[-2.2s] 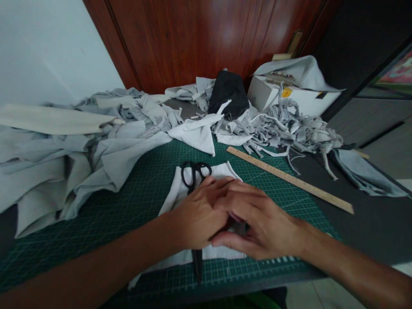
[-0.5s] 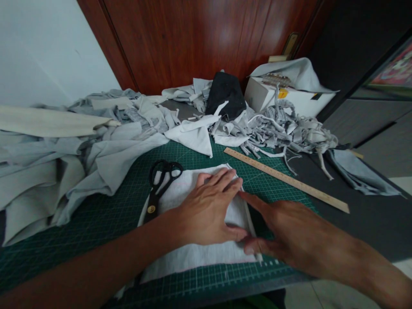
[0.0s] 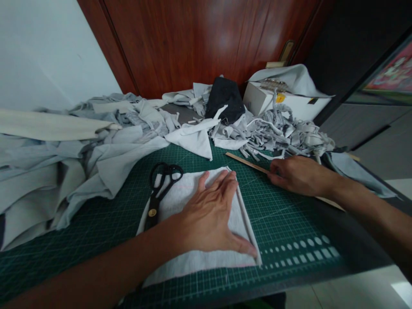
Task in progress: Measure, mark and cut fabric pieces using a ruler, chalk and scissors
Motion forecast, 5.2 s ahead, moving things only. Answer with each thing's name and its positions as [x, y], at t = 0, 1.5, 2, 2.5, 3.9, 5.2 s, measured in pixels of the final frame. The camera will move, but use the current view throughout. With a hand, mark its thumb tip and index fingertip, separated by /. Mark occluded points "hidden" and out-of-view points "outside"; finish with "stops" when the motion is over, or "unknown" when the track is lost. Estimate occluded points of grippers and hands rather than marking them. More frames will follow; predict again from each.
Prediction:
wooden ruler: [270, 173] [240, 232] [228, 228] [209, 227] [212, 234] [211, 233]
right hand: [267, 174]/[274, 177] [242, 185]/[242, 203] [227, 190]/[228, 204] [219, 226]/[221, 191] [253, 251]/[231, 178] [260, 243]/[229, 176]

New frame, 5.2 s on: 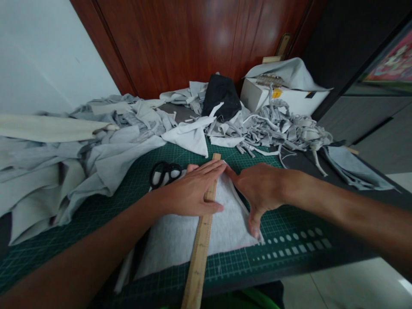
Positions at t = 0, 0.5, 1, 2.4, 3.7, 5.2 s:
wooden ruler: [204, 227] [214, 224] [226, 224] [232, 221] [232, 219] [233, 223]
left hand: [219, 210]/[227, 167] [218, 230]/[224, 171] [230, 229]/[226, 169] [239, 231]/[232, 168] [235, 230]/[233, 173] [233, 230]/[234, 179]

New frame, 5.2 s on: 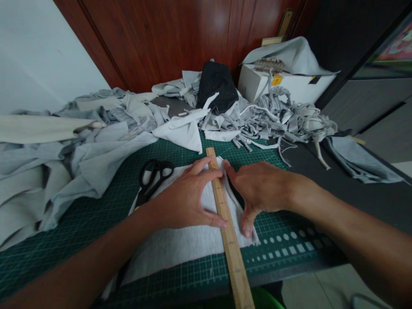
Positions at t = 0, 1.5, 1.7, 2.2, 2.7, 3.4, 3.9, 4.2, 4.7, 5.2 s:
pink tailor's chalk: hidden hidden hidden hidden hidden [235, 161] [221, 148] [218, 158] [216, 153] [217, 159]
right hand: [243, 231]/[222, 165] [241, 236]/[222, 166] [241, 235]/[222, 165] [242, 236]/[222, 164] [241, 234]/[223, 164] [232, 169]/[230, 169] [216, 150]/[219, 158] [213, 158]/[218, 158] [213, 154]/[217, 155] [217, 160]/[219, 154]

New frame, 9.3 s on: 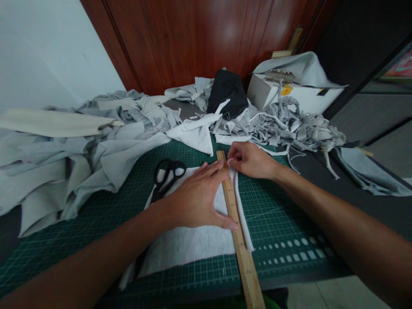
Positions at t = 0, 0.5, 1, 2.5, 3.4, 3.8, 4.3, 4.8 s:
pink tailor's chalk: [230, 161] [229, 163] [232, 168] [234, 206] [241, 206] [243, 186] [240, 178] [237, 178]
left hand: [240, 235]/[235, 182] [240, 235]/[235, 177] [240, 235]/[236, 175] [236, 224]/[235, 184] [238, 226]/[240, 180] [241, 229]/[239, 180] stops
right hand: [231, 163]/[230, 161] [232, 167]/[231, 164] [234, 171]/[232, 170] [240, 211]/[228, 197] [245, 208]/[236, 200] [244, 186]/[242, 192] [237, 180]/[239, 181] [235, 179]/[236, 178]

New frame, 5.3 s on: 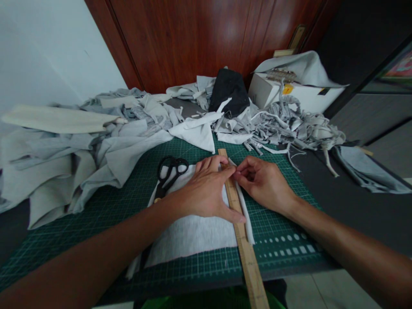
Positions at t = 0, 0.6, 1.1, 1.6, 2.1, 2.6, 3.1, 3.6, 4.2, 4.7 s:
pink tailor's chalk: [237, 175] [241, 176] [246, 200] [241, 182] [241, 184] [237, 181] [238, 185] [244, 173] [245, 188] [241, 182]
right hand: [237, 175]/[236, 176] [241, 181]/[240, 182] [245, 201]/[242, 205] [239, 180]/[242, 183] [238, 181]/[241, 185] [240, 184]/[240, 188] [241, 187]/[241, 190] [241, 177]/[242, 175] [241, 187]/[246, 187] [240, 182]/[240, 184]

